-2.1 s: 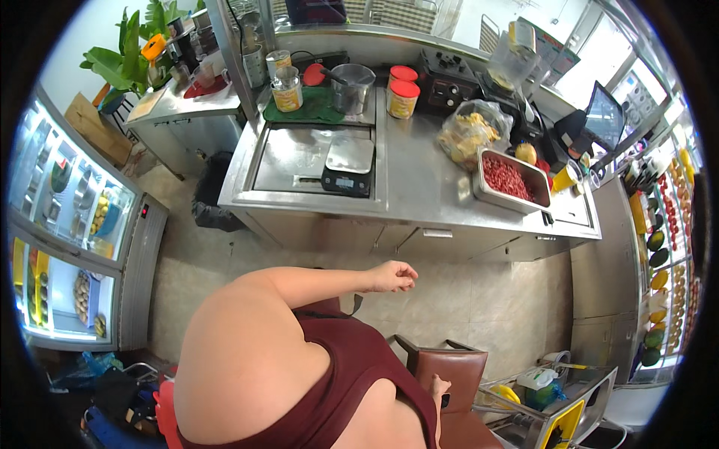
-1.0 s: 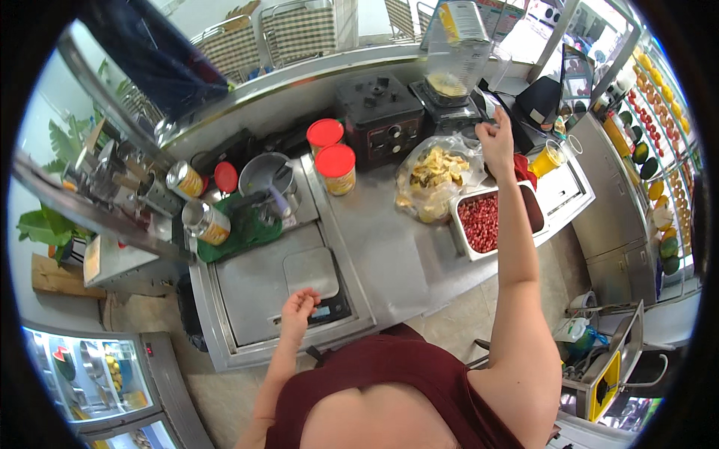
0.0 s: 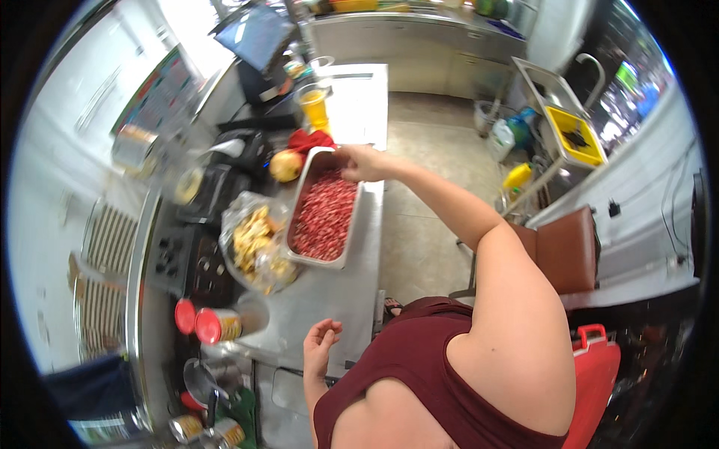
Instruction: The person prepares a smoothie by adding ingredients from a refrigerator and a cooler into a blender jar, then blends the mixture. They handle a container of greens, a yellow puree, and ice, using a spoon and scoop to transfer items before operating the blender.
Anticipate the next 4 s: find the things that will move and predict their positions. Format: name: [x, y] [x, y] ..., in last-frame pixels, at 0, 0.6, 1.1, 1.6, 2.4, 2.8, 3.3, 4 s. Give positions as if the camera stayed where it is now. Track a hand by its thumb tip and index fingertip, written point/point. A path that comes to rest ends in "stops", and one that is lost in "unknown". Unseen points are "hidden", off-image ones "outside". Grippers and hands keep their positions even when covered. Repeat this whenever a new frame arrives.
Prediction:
clear blender jar: hidden outside outside outside outside outside [515, 12] [550, 41]
purple spatula: hidden hidden hidden outside outside outside outside [571, 54]
left hand: [332, 331]/[332, 321] [443, 191]/[442, 187] [479, 109]/[479, 110] [479, 51]/[479, 50] [454, 0]/outside [470, 2]/outside [501, 15]/[500, 12] [538, 37]/[537, 37]
right hand: [345, 177]/[337, 158] [485, 189]/[486, 180] [501, 142]/[502, 138] [513, 99]/[517, 101] [504, 46]/[508, 48] [497, 12]/[506, 13] [516, 10]/[518, 9] [569, 78]/[568, 78]

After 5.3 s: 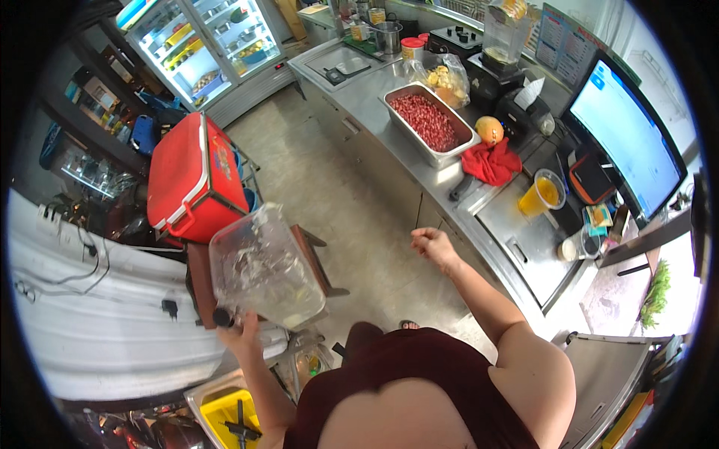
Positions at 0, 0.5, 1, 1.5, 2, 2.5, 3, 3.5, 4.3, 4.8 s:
clear blender jar: [264, 269] [264, 48] [246, 32] [215, 26] [208, 28] [187, 34] [178, 43] [190, 30] outside outside
metal tongs: hidden hidden hidden hidden [302, 4] [211, 27] [212, 26] [233, 16] outside outside
glass refrigerator door: [238, 31] [238, 31] [238, 31] [238, 31] [238, 31] [238, 31] [215, 17] [246, 7] outside outside
left hand: [247, 310]/[230, 305] [265, 109]/[261, 111] [237, 76]/[233, 75] [232, 58]/[230, 58] [219, 53]/[219, 54] [191, 62]/[190, 65] [186, 63]/[184, 65] [199, 49]/[199, 50] [214, 11]/[215, 12] [216, 16]/[214, 13]
right hand: [416, 238]/[413, 235] [372, 94]/[374, 93] [396, 33]/[398, 34] [403, 14]/[408, 16] [300, 6]/[305, 5] [210, 35]/[211, 34] [211, 34]/[211, 34] [235, 20]/[236, 18] outside outside

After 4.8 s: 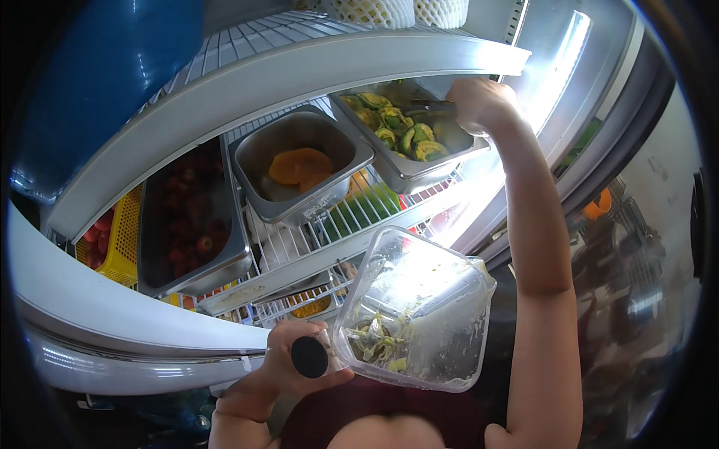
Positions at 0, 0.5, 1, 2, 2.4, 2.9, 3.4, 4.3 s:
clear blender jar: [413, 310] [411, 308] [410, 296] [402, 291] [396, 285] [397, 284] [399, 290] [384, 413]
metal tongs: [429, 108] [426, 95] hidden hidden hidden hidden [412, 90] [440, 397]
green avocado piece: hidden hidden hidden hidden hidden hidden [384, 100] [380, 395]
left hand: [349, 375]/[321, 325] [343, 375]/[330, 341] [340, 368]/[325, 340] [351, 361]/[323, 354] [353, 355]/[325, 352] [355, 354]/[325, 351] [356, 345]/[338, 335] [324, 433]/[312, 412]
right hand: [472, 112]/[455, 101] [461, 98]/[450, 91] [408, 91]/[402, 80] [379, 87]/[374, 78] [388, 88]/[384, 77] [396, 86]/[392, 71] [445, 100]/[428, 87] [486, 410]/[473, 386]

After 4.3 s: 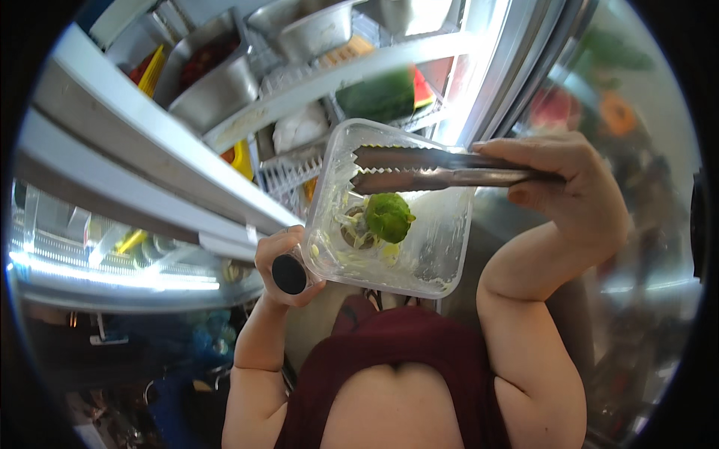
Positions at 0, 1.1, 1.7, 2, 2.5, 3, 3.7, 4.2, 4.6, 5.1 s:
clear blender jar: [388, 210] [340, 423] outside [579, 443] stops
metal tongs: [449, 169] outside outside outside [611, 413] hidden hidden hidden hidden hidden
green avocado piece: [389, 217] [341, 414] [558, 441] [567, 435] stops
small steel measuring cup: hidden hidden [612, 393] [612, 393] [612, 393] [614, 391] [598, 405] [586, 408] [604, 412] [608, 434]
condensed milk can with yellow label: hidden hidden [601, 386] [601, 386] [601, 386] [601, 386] [601, 386] [603, 380] [624, 406] hidden
left hand: [326, 278]/[311, 237] [258, 400]/[248, 395] [571, 443]/[574, 439] [571, 440]/[573, 436] [551, 446]/[556, 440] [603, 391]/[604, 385] [586, 404]/[584, 404] [574, 409]/[571, 409] [596, 411]/[592, 412] [603, 430]/[599, 431]
right hand: [512, 200]/[486, 148] outside outside outside [609, 421]/[610, 419] [609, 403]/[611, 394] [612, 385]/[607, 376] [605, 384]/[605, 373] [625, 411]/[631, 396] unknown

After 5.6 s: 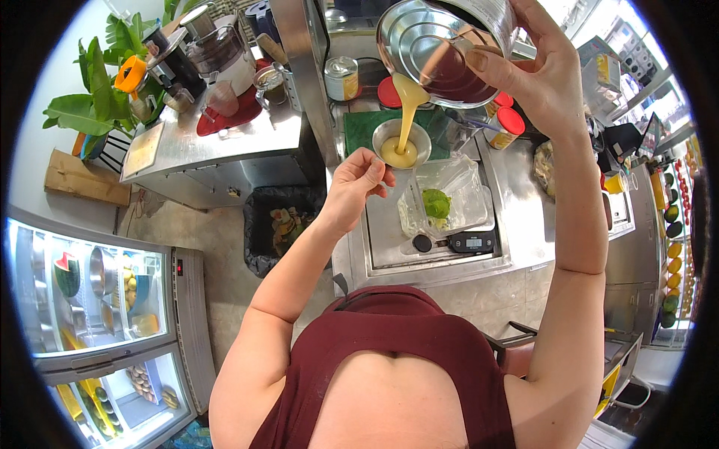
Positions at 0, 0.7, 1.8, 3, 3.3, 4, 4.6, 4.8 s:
purple spatula: [481, 125] hidden hidden [475, 115] [487, 102] [519, 135] [524, 196] [503, 184]
small steel measuring cup: [401, 145] [376, 126] [360, 95] [450, 178] [454, 187] [455, 177] [467, 187] [468, 181]
condensed milk can with yellow label: [445, 47] [403, 65] [395, 80] [386, 117] stops
left hand: [380, 159]/[380, 171] [355, 142]/[358, 152] [346, 116]/[346, 124] [431, 205]/[426, 202] [430, 216]/[431, 212] [433, 186]/[424, 182] [449, 181]/[438, 178] [447, 181]/[436, 174]
right hand: [471, 47]/outside [424, 75]/[438, 23] [413, 73]/[423, 73] [484, 125]/[483, 121] [506, 114]/[504, 116] [534, 185]/[528, 171] [537, 221]/[528, 201] [525, 226]/[517, 203]

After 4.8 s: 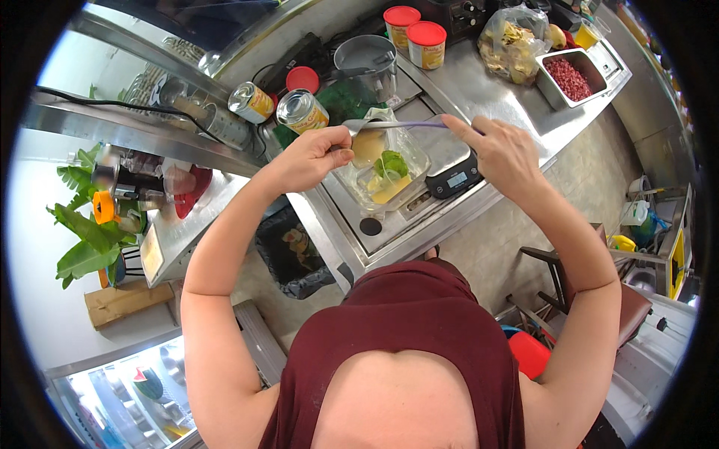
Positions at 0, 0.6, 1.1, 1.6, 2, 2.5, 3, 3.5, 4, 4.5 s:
purple spatula: [404, 125] [409, 158] [441, 177] [446, 177] [466, 151] [400, 167] [426, 162] [461, 169] [486, 87] hidden
small steel measuring cup: [366, 145] [369, 143] [355, 142] [356, 143] [353, 141] [364, 130] [309, 136] [285, 155] [305, 154] [301, 152]
left hand: [352, 155]/[339, 155] [356, 174]/[344, 172] [346, 165]/[337, 166] [349, 167]/[340, 168] [345, 164]/[337, 166] [357, 170]/[348, 170] [301, 160]/[304, 164] [283, 171]/[286, 175] [307, 168]/[311, 169] [306, 178]/[303, 179]
right hand: [479, 147]/[452, 127] [465, 178]/[447, 162] [507, 190]/[482, 175] [517, 200]/[507, 192] [546, 177]/[539, 173] [452, 212]/[441, 196] [485, 210]/[474, 185] [537, 220]/[521, 197] [535, 112]/[527, 106] [360, 46]/[353, 43]

